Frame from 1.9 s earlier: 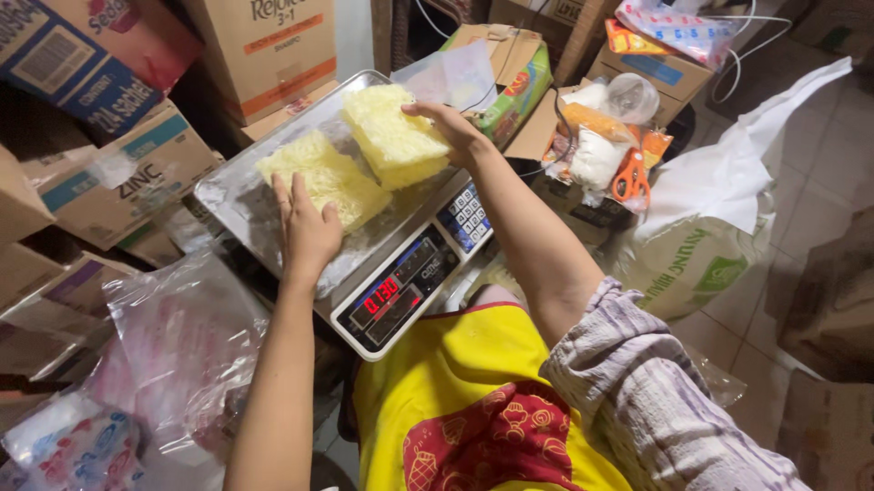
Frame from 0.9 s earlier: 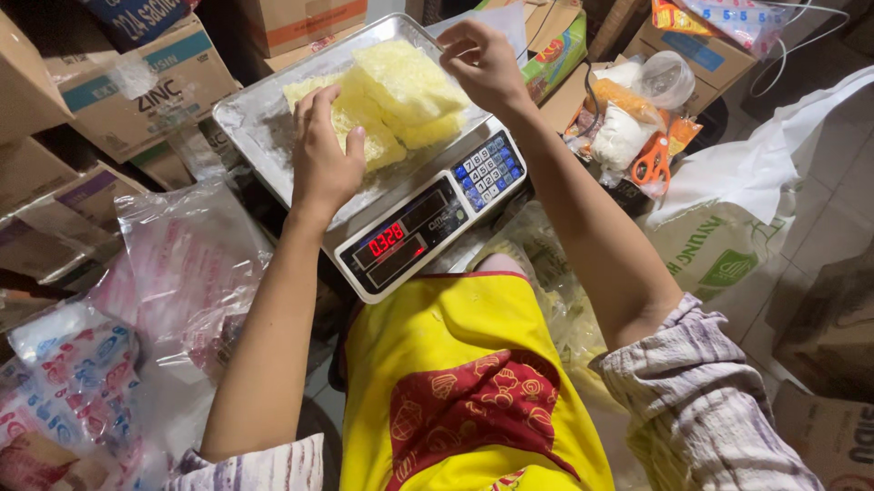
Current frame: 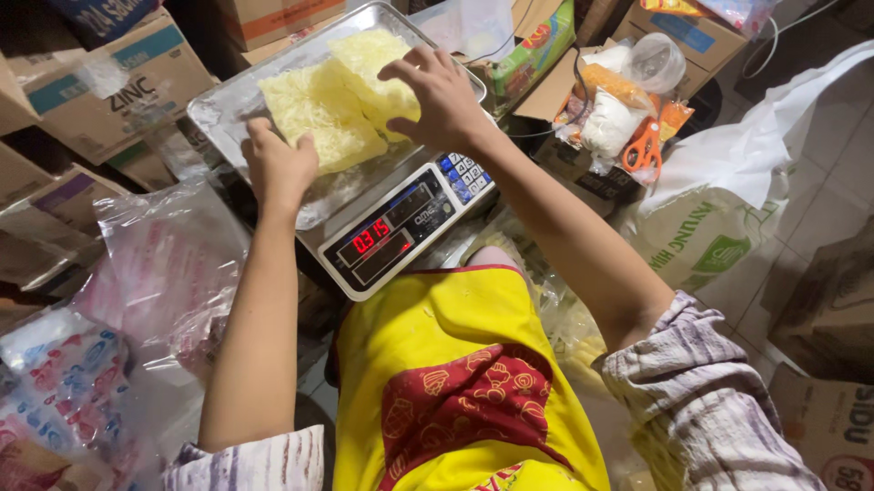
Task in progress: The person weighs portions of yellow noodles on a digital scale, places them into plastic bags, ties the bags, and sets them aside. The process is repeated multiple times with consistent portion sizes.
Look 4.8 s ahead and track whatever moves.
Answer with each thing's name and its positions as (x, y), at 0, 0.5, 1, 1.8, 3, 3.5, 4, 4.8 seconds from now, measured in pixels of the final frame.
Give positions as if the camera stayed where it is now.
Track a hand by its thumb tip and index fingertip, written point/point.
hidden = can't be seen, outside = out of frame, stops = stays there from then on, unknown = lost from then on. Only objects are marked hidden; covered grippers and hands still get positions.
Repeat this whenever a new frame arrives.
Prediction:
thin yellow noodle sheet: (376, 61) (378, 72) (385, 72) (422, 35) (587, 243) hidden hidden hidden
yellow dried noodle slab: hidden hidden hidden hidden hidden (392, 83) (392, 83) (443, 91)
left hand: (309, 133)/(265, 119) (308, 144)/(273, 131) (313, 135)/(264, 120) (361, 88)/(301, 66) (503, 174)/(481, 118) (553, 264)/(550, 230) (448, 163)/(445, 136) (427, 119)/(356, 51)
right hand: (389, 121)/(384, 76) (399, 129)/(393, 81) (402, 101)/(400, 81) (481, 31)/(478, 16) (615, 218)/(604, 213) (552, 222)/(550, 216) (439, 132)/(437, 99) (485, 85)/(487, 60)

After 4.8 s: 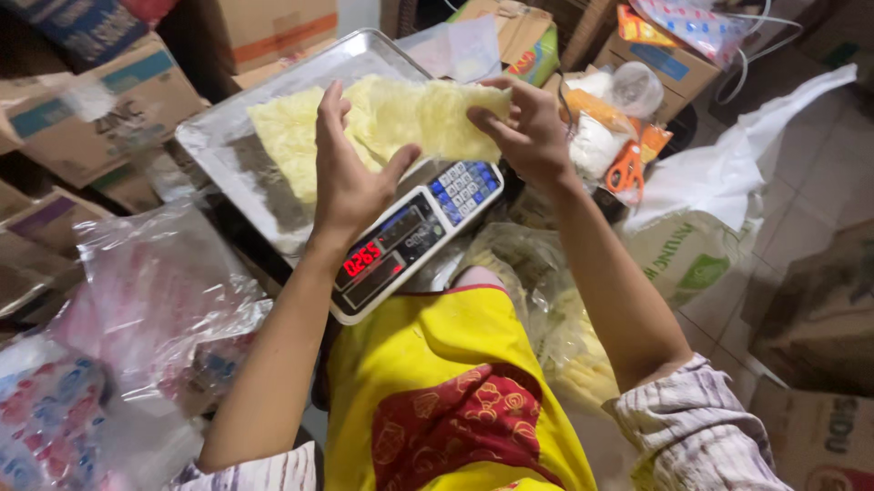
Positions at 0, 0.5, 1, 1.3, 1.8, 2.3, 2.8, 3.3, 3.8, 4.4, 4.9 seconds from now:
yellow dried noodle slab: (430, 119) (551, 215) (544, 248) (548, 255) (554, 257) (574, 206) (346, 125) (301, 147) stops
small clump of dried noodles: hidden hidden hidden (517, 235) (533, 228) (497, 267) (419, 290) (411, 304) (415, 297) (426, 303) (355, 182)
left hand: (416, 151)/(344, 86) (542, 214)/(517, 179) (533, 243)/(516, 224) (526, 244)/(510, 230) (546, 230)/(526, 225) (502, 253)/(481, 252) (424, 274)/(403, 267) (416, 290)/(399, 292) (432, 290)/(415, 291) (429, 288)/(412, 287) (381, 190)/(343, 168)
right hand: (472, 116)/(473, 92) (568, 217)/(575, 200) (549, 252)/(558, 245) (545, 252)/(554, 251) (562, 252)/(559, 254) (576, 203)/(594, 191) (368, 108)/(383, 92) (347, 120)/(350, 99) (420, 250)/(414, 231) (453, 313)/(443, 282) (396, 203)/(391, 170)

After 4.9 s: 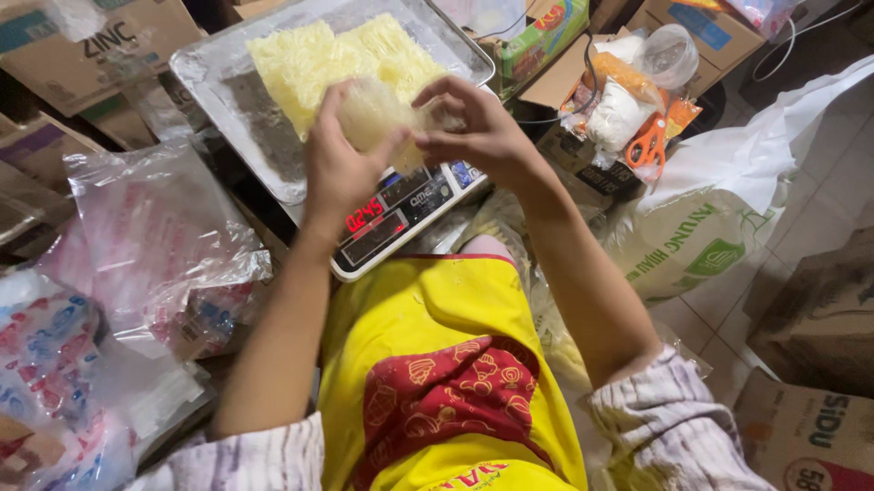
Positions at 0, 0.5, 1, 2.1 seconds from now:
small clump of dried noodles: (376, 116) (306, 27) (252, 34) (353, 163)
left hand: (403, 129)/(364, 100) (332, 32)/(297, 25) (286, 29)/(256, 42) (385, 166)/(358, 159)
right hand: (418, 142)/(416, 107) (344, 48)/(353, 18) (345, 59)/(364, 26) (457, 295)/(444, 275)

